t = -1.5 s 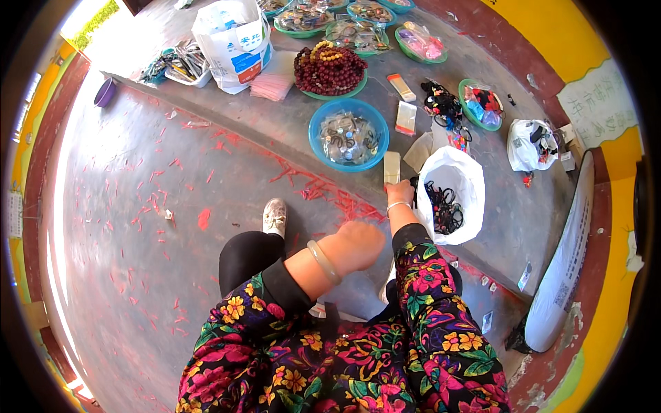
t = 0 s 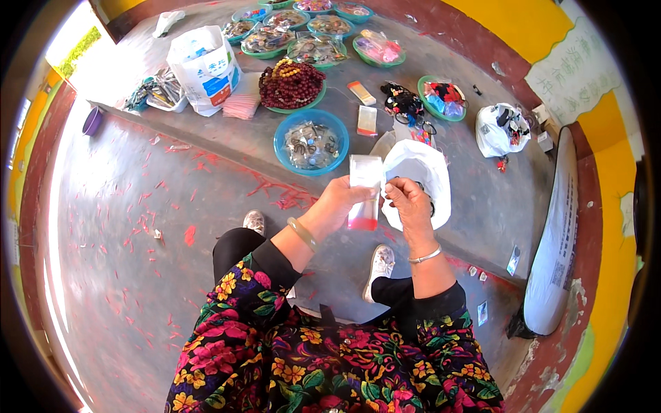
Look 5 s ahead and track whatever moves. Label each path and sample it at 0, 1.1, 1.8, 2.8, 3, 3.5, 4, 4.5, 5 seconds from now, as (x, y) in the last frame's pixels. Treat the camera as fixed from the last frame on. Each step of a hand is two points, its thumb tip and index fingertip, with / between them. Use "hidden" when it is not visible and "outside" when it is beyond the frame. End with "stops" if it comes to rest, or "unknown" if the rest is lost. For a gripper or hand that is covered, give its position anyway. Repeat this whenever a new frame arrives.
stack of clear plastic bags with red strip: (364, 192) (364, 196) (368, 210) (353, 211) (358, 170) stops
single clear plastic bag with red strip: hidden hidden (372, 190) (440, 166) (428, 167) (356, 166) (367, 175) stops
left hand: (373, 190)/(376, 182) (369, 200)/(373, 189) (373, 214)/(378, 201) (350, 215)/(353, 207) (352, 183)/(348, 176) (354, 163)/(360, 162) (351, 172)/(358, 169) stops
right hand: (388, 186)/(388, 187) (382, 187)/(390, 190) (395, 178)/(394, 179) (432, 169)/(430, 172) (423, 172)/(421, 174) (370, 190)/(368, 190) (383, 182)/(388, 170) (373, 188)/(370, 183) (373, 193)/(369, 189)

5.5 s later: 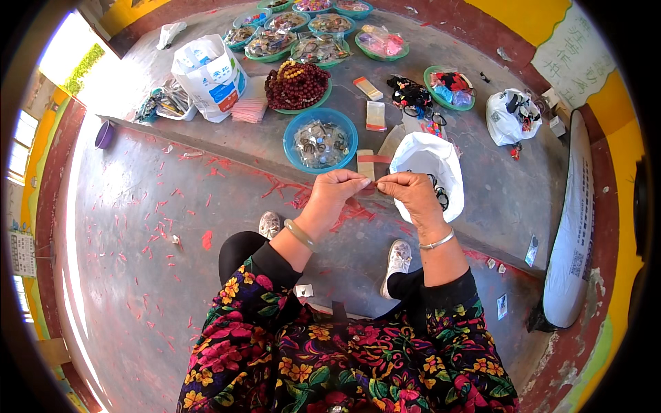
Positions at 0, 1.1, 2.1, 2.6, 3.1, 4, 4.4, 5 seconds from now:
single clear plastic bag with red strip: (373, 174) (361, 172) (372, 171) (368, 171) (366, 175) (366, 175) (374, 175) (380, 186)
left hand: (363, 179)/(367, 180) (359, 175)/(369, 177) (367, 178)/(372, 175) (361, 173)/(366, 175) (363, 177)/(361, 180) (364, 178)/(354, 179) (365, 176)/(361, 178) (364, 178)/(371, 174)

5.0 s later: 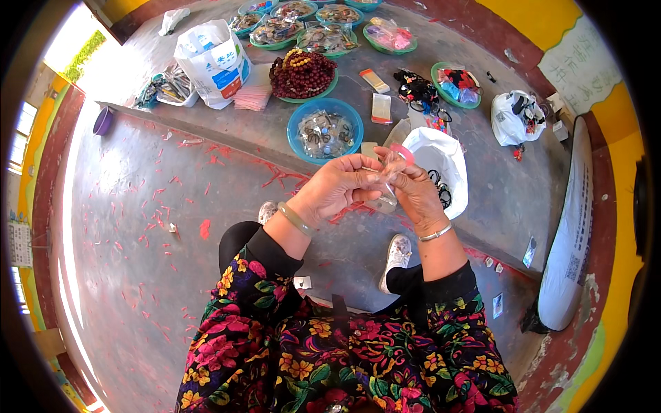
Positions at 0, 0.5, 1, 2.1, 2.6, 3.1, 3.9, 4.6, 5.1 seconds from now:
single clear plastic bag with red strip: (389, 180) (381, 156) (383, 166) (384, 163) (384, 170) (385, 173) (370, 177) (359, 177) (367, 178)
left hand: (373, 171)/(381, 168) (363, 161)/(369, 153) (365, 173)/(368, 163) (358, 159)/(364, 159) (360, 158)/(367, 157) (367, 169)/(366, 155) (368, 172)/(373, 171) (357, 172)/(363, 171) (365, 177)/(368, 177)
right hand: (393, 176)/(390, 173) (408, 161)/(413, 144) (392, 174)/(394, 169) (406, 160)/(402, 159) (402, 165)/(399, 165) (395, 168)/(392, 170) (377, 183)/(375, 168) (431, 156)/(428, 143) (423, 191)/(414, 187)

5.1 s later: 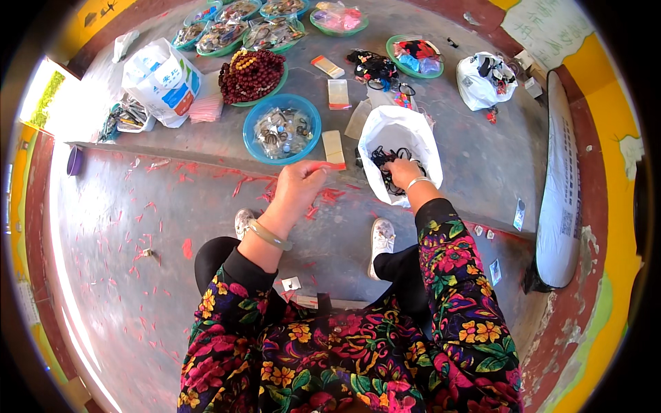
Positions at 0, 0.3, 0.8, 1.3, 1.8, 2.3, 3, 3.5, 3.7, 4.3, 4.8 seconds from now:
single clear plastic bag with red strip: (327, 172) (327, 172) (331, 172) (332, 171) (331, 170) (335, 174) (340, 173) stops
black hair tie with red ornament: hidden hidden (408, 145) (386, 146) (341, 163) (340, 171) (351, 170) (342, 169) stops
left hand: (324, 173)/(329, 171) (325, 174)/(331, 173) (328, 174)/(333, 174) (327, 173)/(337, 167) (329, 170)/(331, 171) (334, 175)/(339, 170) (339, 180)/(343, 171) (339, 186)/(345, 172) (337, 178)/(342, 170) (333, 168)/(346, 169) (333, 165)/(345, 170)
right hand: (396, 172)/(387, 169) (391, 170)/(390, 168) (413, 135)/(409, 134) (391, 137)/(377, 125) (342, 165)/(338, 162) (347, 172)/(343, 171) (353, 184)/(343, 162) (351, 169)/(346, 166) (351, 171)/(344, 166) (352, 175)/(340, 157) (349, 166)/(344, 165)

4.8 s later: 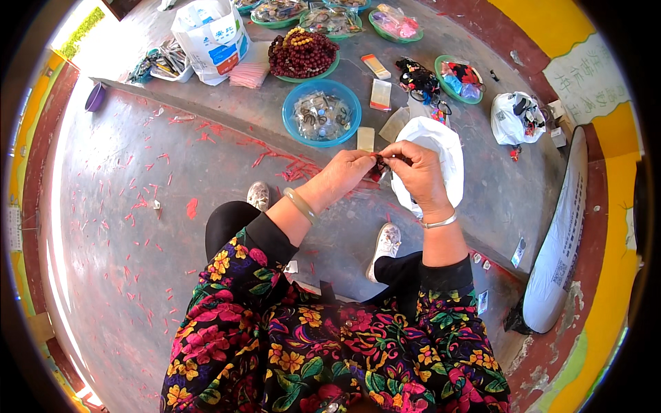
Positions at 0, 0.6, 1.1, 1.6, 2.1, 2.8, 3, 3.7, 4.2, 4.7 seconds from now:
single clear plastic bag with red strip: (378, 170) (378, 169) (378, 168) (376, 170) (380, 162) (380, 162) (376, 155) (378, 149) (374, 152) (372, 153)
black hair tie with red ornament: (379, 165) (378, 170) (378, 168) (373, 173) (373, 164) (370, 162) (371, 158) (374, 157) (369, 159) (368, 158)
left hand: (373, 157)/(382, 165) (372, 156)/(383, 160) (371, 153)/(381, 156) (371, 155)/(382, 157) (374, 175)/(380, 164) (373, 168)/(372, 164) (373, 164)/(373, 157) (376, 167)/(379, 164) stops
right hand: (389, 162)/(386, 159) (391, 173)/(375, 165) (386, 179)/(378, 164) (382, 175)/(377, 165) (389, 161)/(385, 155) (395, 153)/(393, 144) (387, 152)/(384, 149) (386, 149)/(383, 149) (377, 160)/(375, 154) (376, 159)/(373, 156)

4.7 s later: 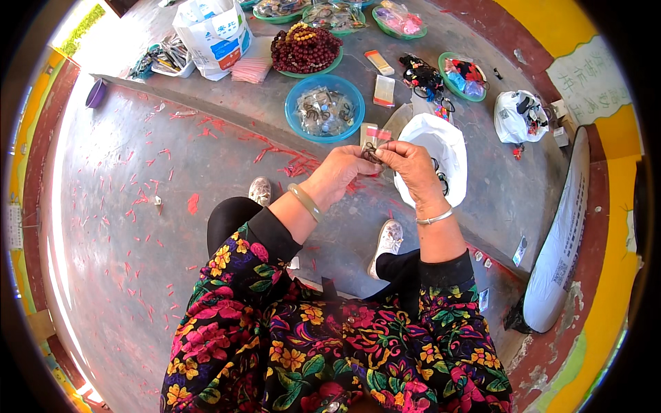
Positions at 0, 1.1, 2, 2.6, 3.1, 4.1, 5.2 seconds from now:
left hand: (377, 167)/(380, 160) (380, 166)/(379, 165) (373, 140)/(377, 140) (365, 135)/(372, 137) (367, 138)/(375, 136) (364, 134)/(373, 131) (373, 154)/(380, 147)
right hand: (380, 155)/(377, 152) (394, 140)/(388, 139) (389, 146)/(389, 146) (391, 147)/(388, 146) (386, 145)/(385, 142) (397, 137)/(391, 139) (380, 151)/(382, 148)

